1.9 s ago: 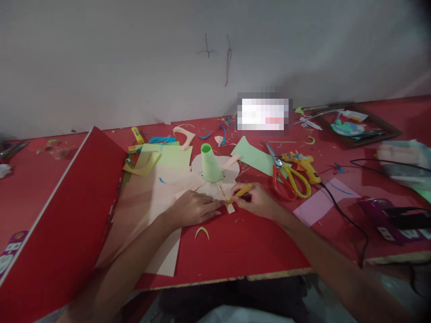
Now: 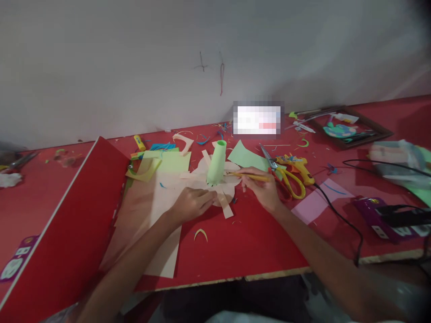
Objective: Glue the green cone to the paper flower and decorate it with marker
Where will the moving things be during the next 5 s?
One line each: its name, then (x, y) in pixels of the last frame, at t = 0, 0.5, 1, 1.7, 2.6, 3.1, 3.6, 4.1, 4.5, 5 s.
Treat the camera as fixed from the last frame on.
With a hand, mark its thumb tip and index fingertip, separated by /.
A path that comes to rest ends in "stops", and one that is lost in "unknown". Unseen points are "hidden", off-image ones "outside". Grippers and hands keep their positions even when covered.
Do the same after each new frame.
yellow marker: (252, 176) (233, 186) (236, 186) (237, 193) (238, 196) (239, 196) (239, 196) (238, 197) (258, 176) (291, 162)
left hand: (211, 196)/(213, 197) (211, 199)/(213, 198) (210, 199)/(214, 197) (211, 205)/(218, 201) (214, 211)/(221, 205) (214, 211)/(221, 205) (214, 211)/(221, 205) (214, 210)/(220, 205) (220, 172)/(220, 152) (221, 151)/(205, 138)
right hand: (242, 176)/(238, 176) (225, 189)/(225, 190) (227, 190)/(226, 191) (228, 197)/(228, 198) (231, 202)/(230, 203) (231, 201)/(230, 203) (231, 201)/(232, 203) (230, 201)/(229, 202) (247, 174)/(248, 180) (287, 156)/(284, 162)

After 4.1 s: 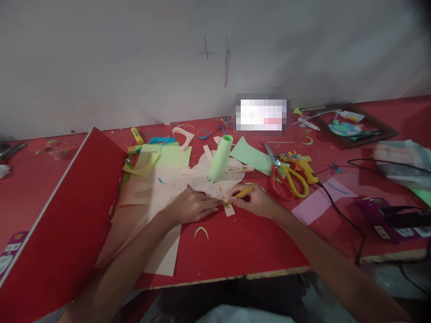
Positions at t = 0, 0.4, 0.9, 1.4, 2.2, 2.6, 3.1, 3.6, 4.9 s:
yellow marker: (240, 194) (263, 174) (298, 160) (274, 167) (240, 179) (240, 180) (241, 179) (241, 184) (244, 191)
left hand: (215, 207)/(222, 202) (224, 168)/(223, 147) (226, 146)/(209, 131) (223, 172)/(213, 141) (208, 195)/(218, 191) (206, 195)/(218, 189) (207, 195)/(219, 190) (208, 196)/(219, 193) (211, 201)/(224, 199)
right hand: (232, 198)/(231, 199) (251, 171)/(252, 177) (295, 153)/(291, 160) (267, 163)/(264, 170) (232, 180)/(230, 181) (231, 183)/(229, 184) (232, 182)/(231, 184) (233, 188)/(232, 190) (235, 196)/(233, 198)

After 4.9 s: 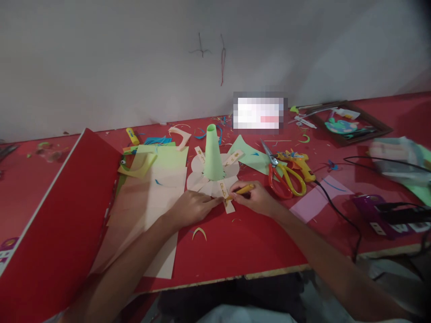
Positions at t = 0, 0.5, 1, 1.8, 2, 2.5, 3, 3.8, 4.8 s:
yellow marker: (241, 191) (241, 191) (241, 192) (241, 192) (241, 192) (241, 193) (242, 190) (257, 175) (269, 173)
left hand: (209, 202)/(221, 199) (209, 202)/(221, 199) (209, 202)/(221, 199) (208, 202)/(221, 199) (209, 202)/(221, 199) (209, 202)/(221, 199) (209, 202)/(221, 199) (205, 165)/(197, 138) (214, 173)/(208, 167)
right hand: (233, 196)/(231, 199) (231, 196)/(230, 198) (233, 195)/(232, 199) (232, 194)/(231, 198) (231, 195)/(230, 199) (232, 198)/(232, 202) (233, 193)/(233, 198) (246, 174)/(244, 179) (257, 168)/(251, 172)

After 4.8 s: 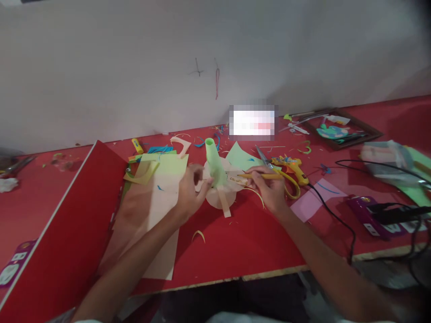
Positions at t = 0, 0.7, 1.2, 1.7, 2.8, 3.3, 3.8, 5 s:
yellow marker: (261, 177) (236, 186) stops
left hand: (211, 178)/(205, 173) (206, 201)/(215, 198) stops
right hand: (250, 173)/(246, 176) (229, 189)/(230, 189) stops

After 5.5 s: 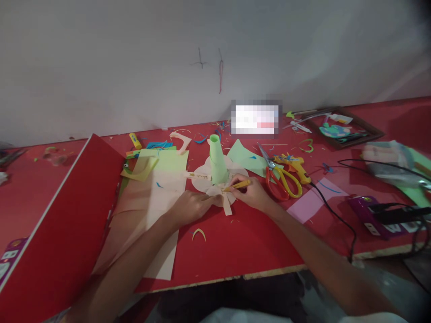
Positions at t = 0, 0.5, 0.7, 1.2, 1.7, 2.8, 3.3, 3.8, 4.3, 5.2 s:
yellow marker: (238, 186) (240, 188) (239, 190) (239, 193) (240, 193) (240, 194) (241, 192) (240, 194) (239, 193) (258, 175)
left hand: (208, 200)/(216, 198) (209, 204)/(221, 203) (210, 204)/(221, 203) (209, 206)/(221, 204) (209, 205)/(221, 204) (209, 205)/(221, 205) (209, 205)/(221, 204) (208, 205)/(221, 204) (209, 206)/(221, 205) (216, 160)/(213, 132)
right hand: (231, 189)/(232, 190) (230, 192)/(232, 194) (231, 194)/(233, 196) (233, 199)/(234, 199) (233, 198)/(235, 198) (232, 200)/(234, 201) (234, 198)/(236, 198) (231, 199)/(233, 199) (231, 200)/(234, 200) (246, 173)/(248, 177)

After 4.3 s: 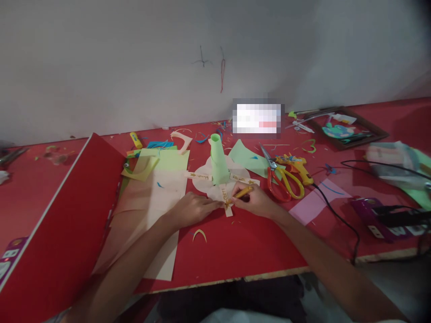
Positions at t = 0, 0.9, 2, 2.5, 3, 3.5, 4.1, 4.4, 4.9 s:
yellow marker: (240, 194) (260, 175) (243, 184) stops
left hand: (210, 206)/(222, 205) (217, 160)/(214, 132) (225, 207)/(227, 197) stops
right hand: (232, 200)/(235, 200) (248, 173)/(250, 177) (233, 187)/(237, 188) stops

